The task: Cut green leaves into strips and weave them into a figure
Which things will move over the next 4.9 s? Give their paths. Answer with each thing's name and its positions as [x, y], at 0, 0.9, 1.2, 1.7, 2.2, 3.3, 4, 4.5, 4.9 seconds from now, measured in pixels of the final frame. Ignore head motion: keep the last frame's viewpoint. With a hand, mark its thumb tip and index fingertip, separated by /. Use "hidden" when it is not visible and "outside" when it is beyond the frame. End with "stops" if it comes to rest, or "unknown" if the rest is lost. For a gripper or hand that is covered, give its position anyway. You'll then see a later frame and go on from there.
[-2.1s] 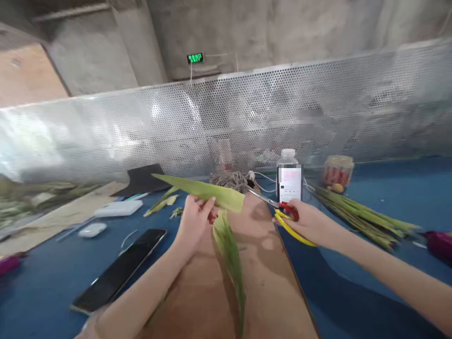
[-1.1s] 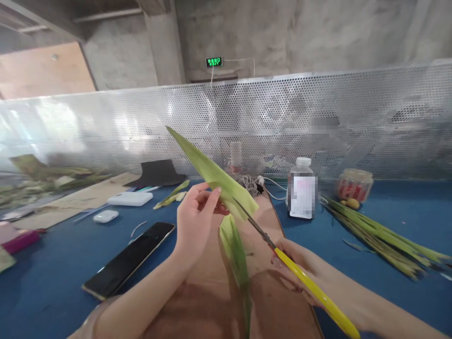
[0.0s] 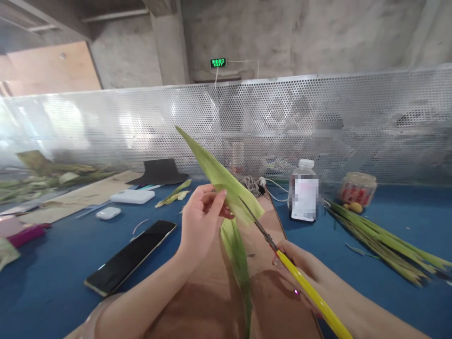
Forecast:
scissors with red and yellow handles: [284, 259] [282, 265] [281, 265] [281, 267] [282, 268] stops
long tapered green leaf: [222, 178] [220, 177] [219, 177] [224, 178] [226, 182] [229, 184] [236, 191] [237, 194] [238, 198]
left hand: [225, 192]/[225, 189] [222, 192]/[223, 188] [222, 192]/[224, 191] [226, 195]/[228, 194] [228, 197]/[229, 195] [231, 200]/[232, 199] [236, 206]/[236, 204] [238, 206]/[234, 200] [239, 207]/[233, 200]
right hand: [272, 264]/[264, 260] [266, 268]/[282, 281] [265, 266]/[283, 282] [266, 269]/[276, 280] [268, 271]/[275, 280] [266, 271]/[260, 268] [268, 268]/[268, 272] [269, 266]/[269, 276] [269, 265]/[265, 271]

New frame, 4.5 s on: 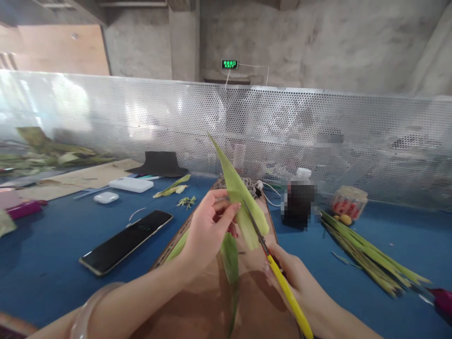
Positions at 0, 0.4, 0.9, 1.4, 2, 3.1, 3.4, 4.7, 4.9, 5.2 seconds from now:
scissors with red and yellow handles: [273, 266] [274, 265] [275, 264] [275, 262] [275, 260] [308, 251] stops
long tapered green leaf: [238, 192] [239, 196] [240, 197] [241, 198] [242, 199] [270, 237] [269, 237] [262, 238] stops
left hand: [238, 203]/[235, 198] [239, 203]/[234, 197] [242, 208]/[237, 200] [243, 210]/[238, 202] [244, 212]/[241, 203] [268, 240]/[274, 227] [268, 242]/[271, 227] [261, 225]/[258, 240] stops

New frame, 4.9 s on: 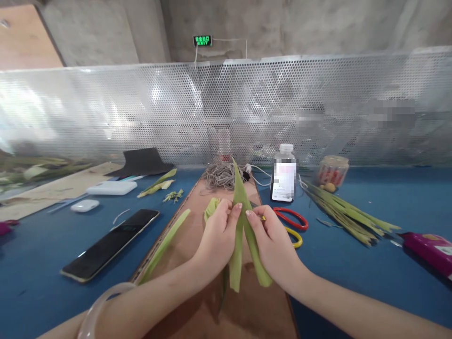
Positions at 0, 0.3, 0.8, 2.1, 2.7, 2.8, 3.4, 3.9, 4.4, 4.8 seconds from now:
long tapered green leaf: [243, 217] [243, 217] [243, 217] [246, 227] [246, 228] [247, 228] [249, 230] [248, 235] [248, 239] [251, 241]
left hand: [240, 204]/[240, 219] [240, 204]/[238, 218] [239, 203]/[240, 216] [245, 206]/[242, 218] [243, 208]/[242, 218] [244, 208]/[244, 218] [246, 208]/[246, 221] [244, 206]/[244, 215] [247, 211]/[243, 221] [249, 209]/[244, 218]

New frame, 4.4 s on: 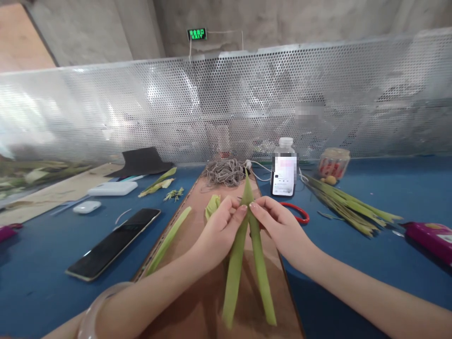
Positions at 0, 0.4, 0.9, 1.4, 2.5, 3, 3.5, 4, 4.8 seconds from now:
long tapered green leaf: [249, 234] [252, 235] [257, 240] [256, 253] [257, 260] [257, 263] [259, 266] [259, 269] [257, 275]
left hand: [247, 206]/[244, 217] [249, 204]/[244, 213] [244, 204]/[240, 214] [244, 205]/[246, 217] [251, 213]/[248, 227] [252, 217]/[248, 229] [255, 225]/[256, 233] [252, 218]/[251, 229] [255, 225]/[256, 237]
right hand: [251, 203]/[252, 213] [249, 206]/[254, 216] [251, 208]/[258, 219] [248, 216]/[259, 225] [250, 213]/[257, 227] [251, 214]/[259, 231] [250, 226]/[258, 236] [250, 221]/[262, 238] [251, 220]/[260, 236]

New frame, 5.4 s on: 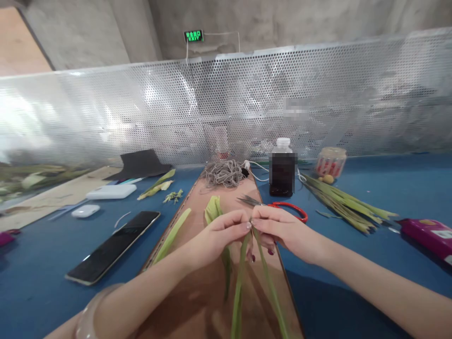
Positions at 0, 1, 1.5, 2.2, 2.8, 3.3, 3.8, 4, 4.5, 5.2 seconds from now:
long tapered green leaf: [257, 275] [262, 288] [260, 290] [263, 303] [255, 299] [254, 298] [258, 298] [260, 301] [279, 307] [284, 309]
left hand: [252, 224]/[248, 236] [245, 208]/[241, 204] [255, 260]/[256, 259] [258, 296]/[251, 268] [246, 306]/[257, 256] [247, 277]/[248, 246] [258, 302]/[256, 220] [260, 300]/[257, 219] [278, 308]/[263, 222] [274, 304]/[266, 272]
right hand: [250, 219]/[261, 231] [254, 199]/[258, 209] [266, 243]/[261, 242] [261, 256]/[263, 264] [255, 252]/[253, 261] [252, 270]/[250, 268] [260, 271]/[254, 267] [258, 269]/[259, 271] [262, 267]/[263, 265] [276, 267]/[280, 268]

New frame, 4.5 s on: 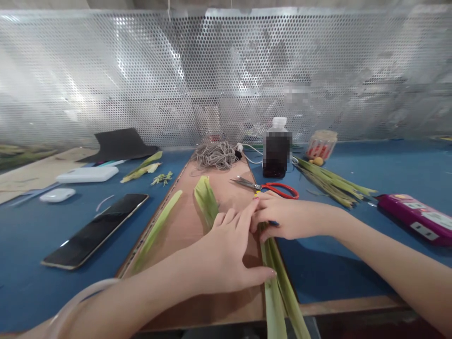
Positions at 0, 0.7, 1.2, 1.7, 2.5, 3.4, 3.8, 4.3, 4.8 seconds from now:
left hand: [276, 274]/[260, 199] [271, 271]/[263, 244] [276, 285]/[266, 241] [256, 259]/[252, 242] [255, 234]/[256, 243] [261, 242]/[256, 247] [268, 245]/[259, 232] [268, 244]/[259, 235] [273, 242]/[258, 234]
right hand: [259, 240]/[260, 239] [272, 239]/[276, 240] [272, 221]/[277, 226] [267, 241]/[266, 247] [274, 230]/[272, 232] [273, 232]/[266, 236] [275, 240]/[269, 246] [283, 251]/[282, 251] [297, 276]/[287, 282]

